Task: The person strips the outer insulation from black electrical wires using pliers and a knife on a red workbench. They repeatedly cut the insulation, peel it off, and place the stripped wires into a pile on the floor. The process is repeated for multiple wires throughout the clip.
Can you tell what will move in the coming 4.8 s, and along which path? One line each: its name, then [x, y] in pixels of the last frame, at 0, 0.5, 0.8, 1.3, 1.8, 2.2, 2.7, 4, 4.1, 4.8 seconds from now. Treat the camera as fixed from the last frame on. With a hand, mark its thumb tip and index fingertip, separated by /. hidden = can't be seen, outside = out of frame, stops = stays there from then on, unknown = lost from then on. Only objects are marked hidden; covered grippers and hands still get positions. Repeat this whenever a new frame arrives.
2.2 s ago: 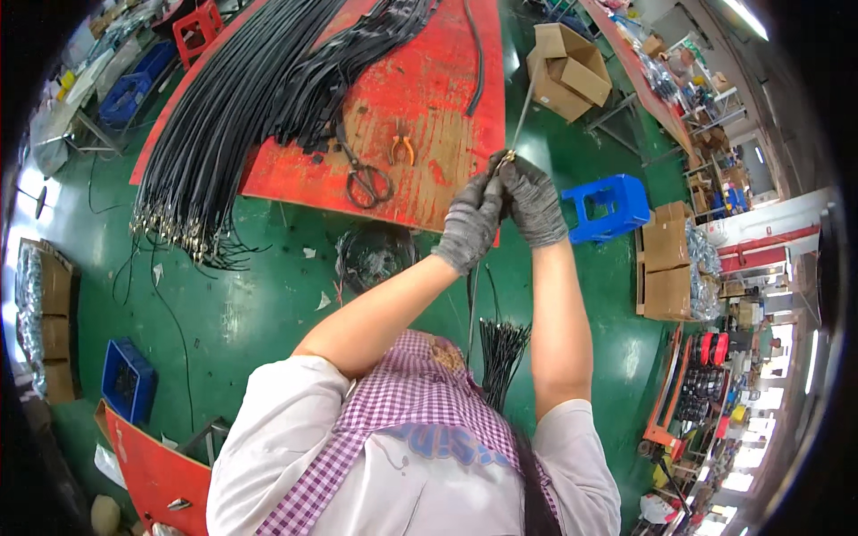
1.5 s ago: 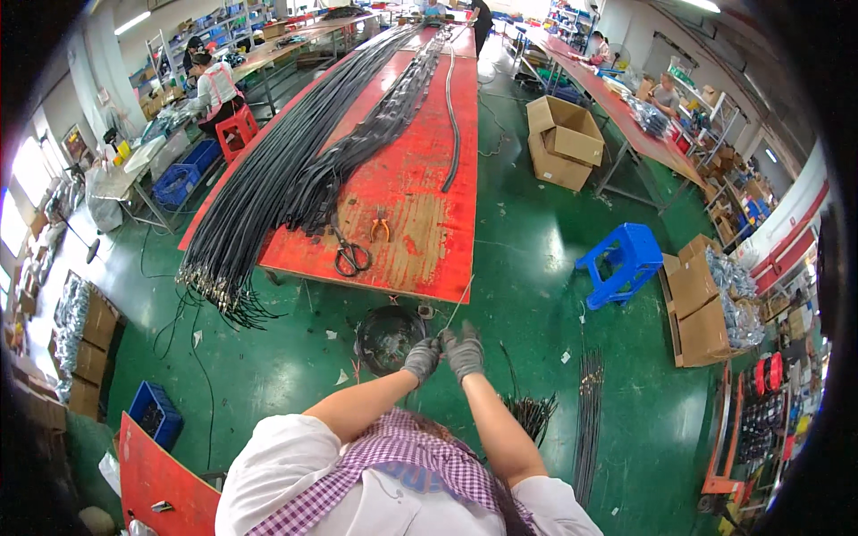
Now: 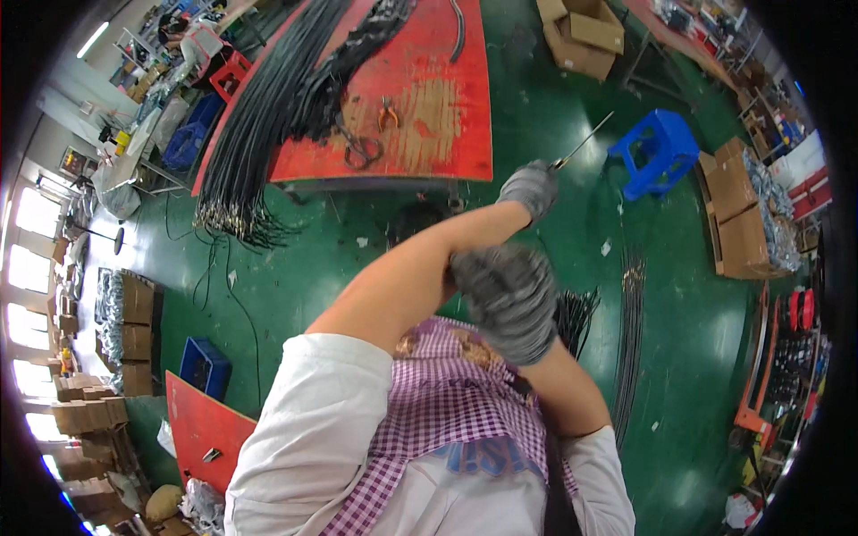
black cable with brass fitting and metal tip: [559, 163] [482, 245] [476, 219] [409, 164] [414, 161] [418, 193] [408, 180] [368, 177] [372, 174] [347, 195]
metal pull wire with green cord loop: hidden hidden hidden hidden hidden hidden hidden [434, 149] [431, 151] [410, 145]
left hand: [542, 172]/[534, 177] [475, 253]/[480, 249] [466, 243]/[474, 235] [404, 178]/[412, 170] [412, 180]/[419, 167] [414, 212]/[419, 200] [401, 198]/[406, 194] [365, 181]/[370, 184] [369, 178]/[374, 183] [353, 200]/[362, 203]
right hand: [465, 285]/[456, 261] [495, 277]/[495, 273] [474, 226]/[467, 222] [402, 168]/[403, 167] [407, 165]/[405, 164] [414, 198]/[410, 203] [398, 182]/[397, 187] [432, 132]/[439, 137] [431, 133]/[437, 139] [401, 183]/[407, 175]

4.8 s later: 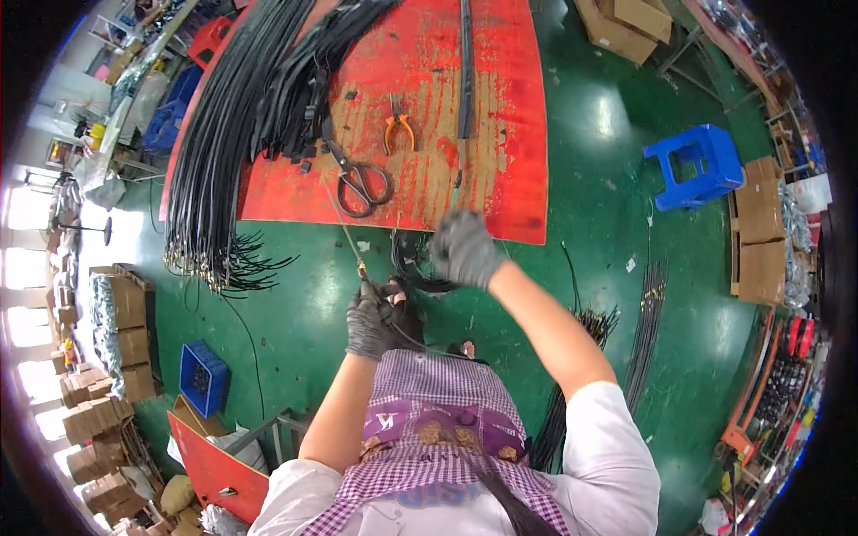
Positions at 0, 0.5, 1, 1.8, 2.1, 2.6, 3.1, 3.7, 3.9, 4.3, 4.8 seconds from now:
black cable with brass fitting and metal tip: [362, 271] [485, 199] [478, 207] [453, 209] [410, 270] [436, 237] [491, 246] [531, 322] [539, 344] [521, 341] [518, 346]
long black cable sleeve: [466, 70] [466, 70] [466, 70] [466, 70] [466, 70] [466, 70] [466, 70] [466, 70] [466, 70] [466, 70] [503, 114]
metal pull wire with green cord loop: [456, 190] [492, 257] [489, 233] [495, 200] [481, 197] [437, 220] [465, 223] [510, 266] [526, 273] [513, 257] [509, 244]
left hand: [371, 280]/[384, 283] [480, 211]/[485, 217] [481, 233]/[486, 232] [446, 231]/[452, 230] [397, 281]/[401, 293] [425, 260]/[430, 259] [469, 255]/[477, 255] [498, 335]/[511, 324] [501, 351]/[515, 332] [494, 354]/[504, 348] [512, 128]/[523, 142]
right hand: [440, 254]/[449, 239] [475, 316]/[465, 303] [502, 254]/[508, 239] [504, 197]/[488, 187] [474, 205]/[477, 189] [438, 244]/[433, 229] [480, 253]/[477, 239] [522, 329]/[516, 313] [524, 352]/[519, 325] [507, 357]/[506, 329] [521, 360]/[509, 366]

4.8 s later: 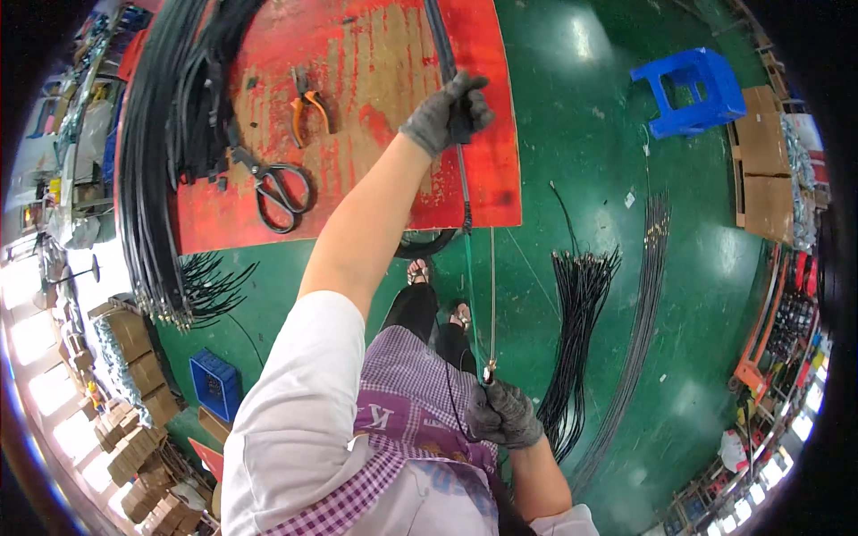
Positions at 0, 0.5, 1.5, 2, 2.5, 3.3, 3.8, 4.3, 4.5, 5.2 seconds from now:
black cable with brass fitting and metal tip: [491, 368] [462, 272] [436, 167] [430, 238] [413, 271] [421, 209] [428, 273] [412, 240] [409, 216] [404, 244]
long black cable sleeve: [444, 54] [451, 61] [430, 61] [427, 49] [418, 60] [416, 47] [394, 38] [386, 45] [385, 48] [380, 42]
metal pull wire with green cord loop: [468, 234] [466, 235] [427, 173] [437, 143] hidden hidden hidden hidden hidden hidden
orange-handled needle-nose pliers: [306, 100] [306, 100] [306, 100] [306, 100] [306, 100] [306, 100] [306, 100] [327, 104] [416, 175] [425, 176]
left hand: [454, 72]/[473, 88] [455, 68]/[452, 101] [436, 78]/[439, 107] [432, 72]/[431, 103] [428, 89]/[425, 117] [426, 72]/[429, 97] [421, 114]/[425, 110] [404, 126]/[412, 113] [415, 135]/[425, 108] [413, 145]/[420, 113]
right hand: [494, 390]/[481, 392] [465, 290]/[447, 305] [439, 174]/[423, 190] [433, 149]/[415, 156] [427, 181]/[416, 195] [412, 198]/[414, 193] [342, 120]/[379, 103] [327, 148]/[341, 137] [415, 211]/[411, 195] [436, 188]/[433, 204]

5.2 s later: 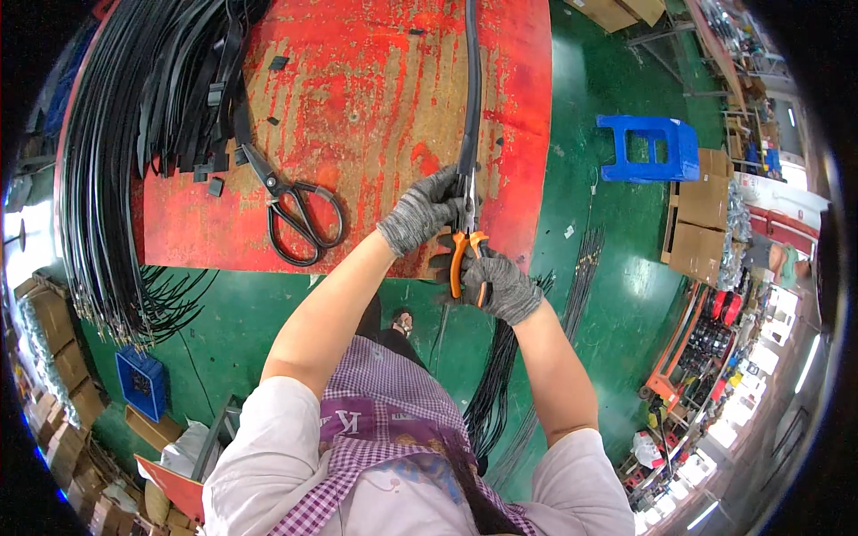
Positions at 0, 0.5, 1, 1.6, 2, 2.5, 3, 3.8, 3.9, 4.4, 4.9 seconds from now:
black cable with brass fitting and metal tip: [446, 301] [419, 311] [428, 290] [423, 299] [413, 324] [429, 353] [417, 353] [390, 327] [401, 320] [378, 329] [396, 308]
long black cable sleeve: [473, 94] [465, 126] [462, 154] [453, 175] [454, 178] [453, 177] [458, 137] [472, 47] [482, 47] [487, 40] [500, 24]
orange-handled needle-nose pliers: [469, 239] [458, 250] [456, 275] [445, 287] [444, 268] [447, 263] [445, 261] [424, 250] [428, 251] [425, 251] [431, 243]
left hand: [470, 209]/[476, 173] [438, 254]/[442, 229] [429, 292]/[424, 280] [424, 310]/[420, 298] [416, 319]/[404, 289] [443, 321]/[443, 320] [425, 331]/[421, 331] [401, 333]/[401, 331] [403, 326]/[401, 324] [389, 345]/[393, 342] [404, 310]/[404, 308]
right hand: [478, 252]/[463, 259] [451, 272]/[446, 273] [442, 302]/[443, 303] [430, 304]/[432, 307] [430, 283]/[428, 284] [437, 268]/[436, 277] [430, 265]/[426, 275] [418, 263]/[416, 254] [418, 264]/[417, 253] [416, 266]/[415, 263] [418, 254]/[414, 252]

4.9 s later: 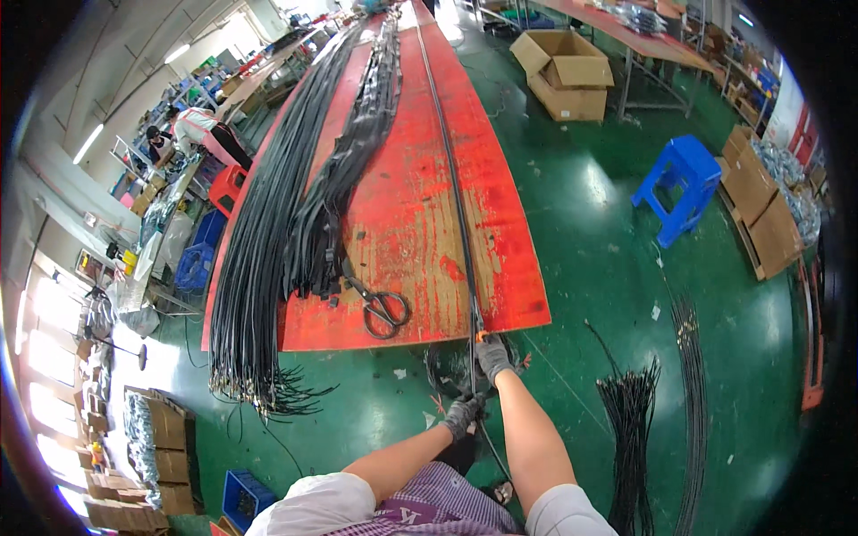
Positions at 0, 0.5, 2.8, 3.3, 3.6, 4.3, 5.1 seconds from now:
black cable with brass fitting and metal tip: [475, 402] [473, 430] [464, 401] [472, 438] [467, 431] [469, 386] [470, 325]
long black cable sleeve: [453, 174] [451, 172] [440, 158] [451, 187] [450, 183] [451, 202] [448, 203]
left hand: [481, 401]/[482, 401] [487, 462]/[488, 465] [463, 416]/[469, 418] [490, 451]/[491, 458] [482, 447]/[484, 450] [451, 421]/[453, 414] [469, 309]/[462, 314]

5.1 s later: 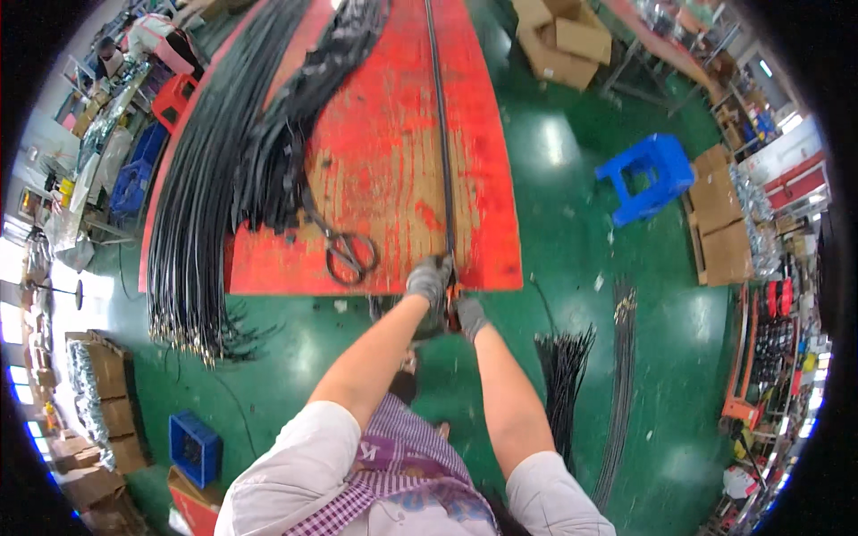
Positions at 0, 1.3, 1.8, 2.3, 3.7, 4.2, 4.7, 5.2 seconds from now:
black cable with brass fitting and metal tip: [446, 275] [451, 249] [450, 248] [447, 260] [443, 262] [438, 243] [438, 256] [442, 264]
long black cable sleeve: [444, 141] [444, 70] [438, 80] [440, 112] [442, 138] [429, 82] [437, 83] [435, 76]
orange-handled needle-nose pliers: [454, 291] [462, 253] [465, 253] [463, 250] [462, 264] [451, 261] [453, 261] [468, 272]
left hand: [449, 259]/[437, 260] [457, 251]/[451, 261] [455, 242]/[450, 251] [446, 258]/[453, 262] [444, 262]/[437, 262] [438, 228]/[432, 235] [431, 255]/[441, 259] [436, 289]/[439, 288]
right hand: [449, 294]/[448, 301] [456, 265]/[456, 271] [455, 258]/[453, 260] [465, 259]/[462, 265] [461, 280]/[460, 280] [446, 273]/[443, 270] [450, 288]/[453, 289] [464, 276]/[462, 273]

